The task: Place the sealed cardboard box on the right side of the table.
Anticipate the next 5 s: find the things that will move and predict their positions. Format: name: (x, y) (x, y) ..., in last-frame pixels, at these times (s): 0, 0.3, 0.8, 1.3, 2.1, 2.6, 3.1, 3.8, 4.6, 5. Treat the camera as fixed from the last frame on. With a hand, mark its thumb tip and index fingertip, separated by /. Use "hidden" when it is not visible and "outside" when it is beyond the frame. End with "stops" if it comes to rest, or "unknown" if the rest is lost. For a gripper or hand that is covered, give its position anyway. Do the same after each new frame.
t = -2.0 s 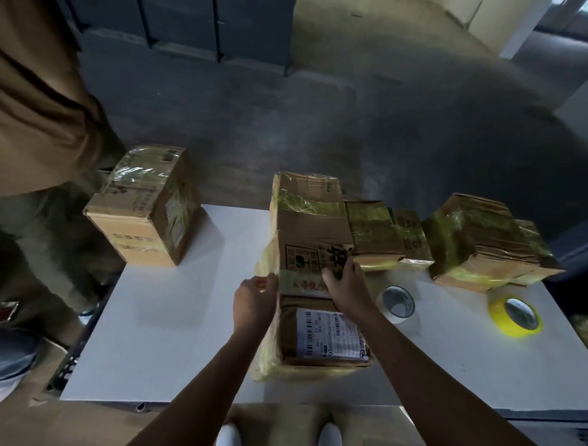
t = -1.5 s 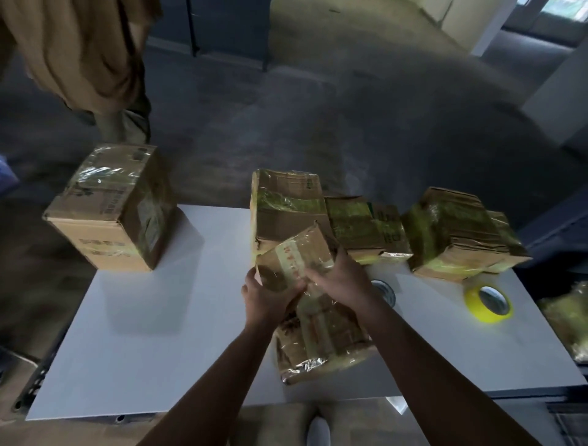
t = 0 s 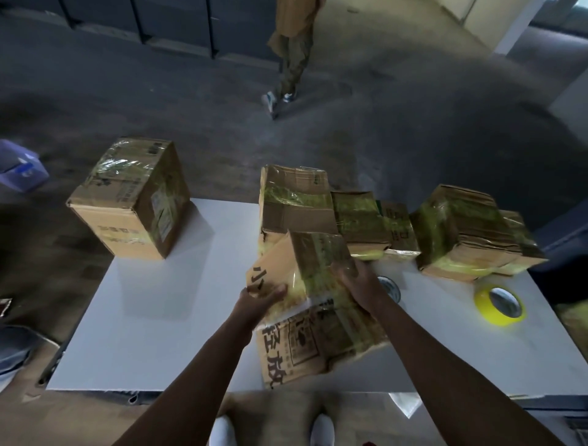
cardboard box with large black Chinese characters: (311, 308) (298, 307) (290, 306) (291, 303) (290, 309) (227, 297) (215, 246) (219, 213) (221, 201) (223, 204)
left hand: (289, 289)/(282, 287) (266, 283)/(251, 288) (259, 276)/(236, 282) (283, 279)/(239, 282) (251, 281)/(235, 293) (176, 283)/(181, 286) (197, 232)/(179, 209) (227, 218)/(222, 192) (241, 232)/(245, 199) (298, 252)/(313, 236)
right hand: (331, 263)/(337, 263) (333, 272)/(325, 283) (292, 274)/(323, 264) (291, 276)/(324, 254) (302, 269)/(323, 260) (253, 266)/(262, 263) (241, 230)/(248, 220) (254, 216)/(254, 205) (284, 249)/(287, 236) (336, 257)/(332, 245)

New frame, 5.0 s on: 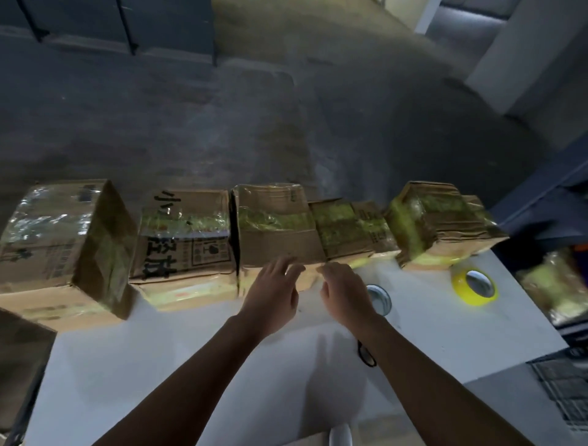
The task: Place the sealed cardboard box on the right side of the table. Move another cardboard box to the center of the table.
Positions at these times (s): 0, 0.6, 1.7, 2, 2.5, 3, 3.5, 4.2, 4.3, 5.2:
taped cardboard box with white shipping label: (64, 253) (64, 253) (71, 254) (82, 282) (126, 349) (227, 357) (305, 322) (308, 319) (302, 318) (296, 329)
left hand: (288, 288)/(301, 267) (335, 281)/(334, 267) (8, 258)/outside (16, 263)/(21, 306) (66, 349)/(72, 398) (211, 362)/(214, 409) (298, 306)/(288, 338) (282, 302)/(293, 331) (273, 305)/(279, 328) (256, 330)/(259, 351)
right hand: (327, 281)/(319, 268) (344, 282)/(334, 275) (93, 262)/(108, 237) (78, 254)/(107, 236) (100, 311)/(143, 327) (234, 319)/(247, 323) (335, 291)/(336, 304) (332, 289)/(346, 316) (324, 295)/(329, 301) (329, 318)/(337, 328)

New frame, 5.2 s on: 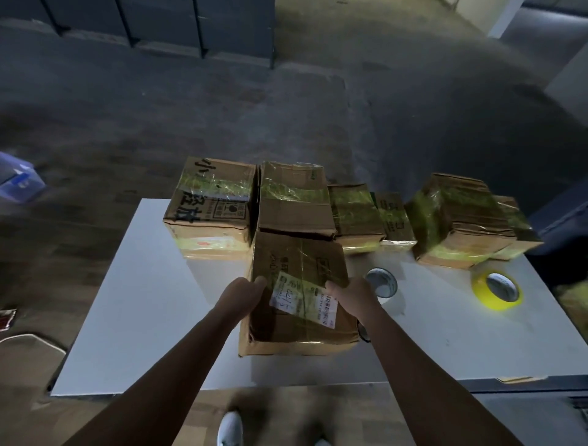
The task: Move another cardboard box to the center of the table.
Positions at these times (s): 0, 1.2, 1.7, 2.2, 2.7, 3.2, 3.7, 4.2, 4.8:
taped cardboard box with white shipping label: (299, 292) (320, 287) (309, 285) (316, 281) (290, 283) (287, 291) (295, 299) stops
left hand: (259, 279)/(259, 297) (318, 250)/(297, 252) (300, 251)/(282, 252) (286, 257)/(283, 261) (254, 254)/(247, 251) (254, 258)/(251, 277) (277, 292)/(261, 284) (284, 292)/(285, 275) (377, 279)/(378, 274)
right hand: (328, 283)/(335, 296) (326, 248)/(344, 239) (338, 251)/(343, 253) (339, 243)/(339, 254) (312, 262)/(331, 259) (305, 280)/(323, 264) (309, 287)/(326, 262) (320, 284)/(330, 263) (408, 276)/(410, 267)

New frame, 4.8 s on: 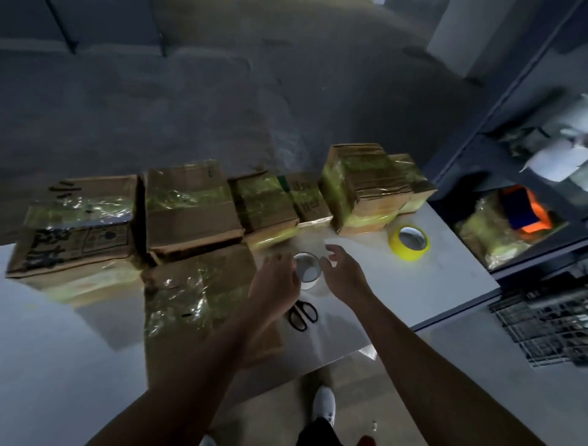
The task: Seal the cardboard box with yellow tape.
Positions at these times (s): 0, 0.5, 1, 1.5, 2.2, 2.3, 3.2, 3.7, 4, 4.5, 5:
yellow tape roll: (409, 242) (409, 242) (410, 244) (382, 252) (286, 244) (270, 245) (204, 264) (190, 270) (188, 288) (184, 300) (177, 308)
left hand: (291, 269)/(293, 263) (400, 241)/(399, 238) (395, 249)/(397, 253) (385, 252)/(372, 257) (286, 252)/(268, 237) (268, 246)/(252, 242) (162, 272)/(165, 274) (151, 278)/(152, 284) (133, 307)/(134, 313) (121, 320)/(122, 326) (138, 320)/(136, 332)
right hand: (323, 257)/(325, 246) (415, 242)/(413, 236) (416, 258)/(410, 248) (394, 255)/(393, 259) (296, 246)/(297, 235) (280, 246)/(282, 234) (213, 264)/(207, 240) (181, 276)/(188, 251) (171, 298)/(170, 267) (169, 313)/(163, 284) (156, 320)/(155, 289)

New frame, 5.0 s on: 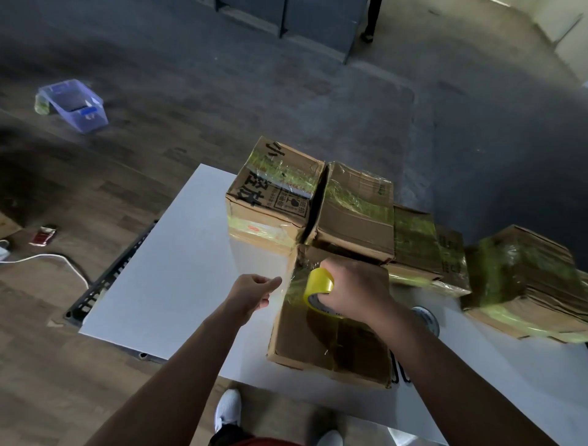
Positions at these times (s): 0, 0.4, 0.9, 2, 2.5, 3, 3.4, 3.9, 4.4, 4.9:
yellow tape roll: (322, 292) (321, 291) (321, 291) (357, 303) (365, 303) (373, 306) (393, 314) (404, 313) (421, 322) (412, 329)
left hand: (281, 279)/(275, 288) (285, 284)/(288, 300) (278, 282)/(278, 292) (309, 286)/(304, 266) (340, 323)/(322, 276) (354, 331)/(335, 286) (351, 333)/(333, 287) (374, 337)/(355, 290) (399, 350)/(370, 296) (396, 339)/(374, 301)
right hand: (311, 294)/(317, 267) (312, 296)/(319, 272) (314, 295)/(321, 269) (357, 304)/(349, 274) (365, 309)/(361, 274) (373, 313)/(367, 277) (391, 316)/(383, 283) (409, 323)/(404, 287) (421, 329)/(420, 292) (402, 339)/(400, 311)

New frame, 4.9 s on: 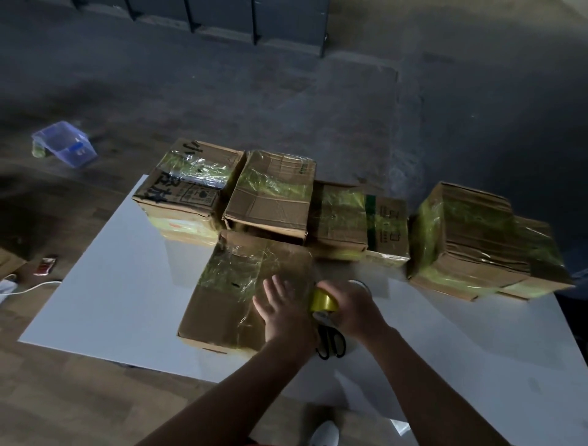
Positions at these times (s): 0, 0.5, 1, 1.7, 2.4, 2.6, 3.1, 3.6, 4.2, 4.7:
taped cardboard box with white shipping label: (250, 294) (239, 290) (221, 272) (188, 268) (180, 266) (182, 266) (182, 270) (200, 278) (208, 296) (219, 297)
yellow tape roll: (323, 302) (317, 286) (254, 233) (251, 242) (250, 247) (265, 264) (258, 269) (253, 261) (183, 270) (238, 273)
left hand: (312, 314)/(283, 278) (290, 301)/(278, 254) (236, 268)/(221, 217) (189, 263)/(187, 225) (218, 276)/(202, 229) (225, 278)/(201, 229) (228, 269)/(210, 233) (217, 274)/(199, 235) (174, 297)/(175, 260) (197, 297)/(186, 262)
right hand: (307, 312)/(316, 286) (326, 290)/(314, 258) (262, 228)/(251, 199) (262, 239)/(236, 204) (263, 246)/(239, 210) (276, 268)/(255, 234) (268, 276)/(252, 242) (263, 265)/(242, 228) (194, 273)/(176, 245) (239, 277)/(235, 248)

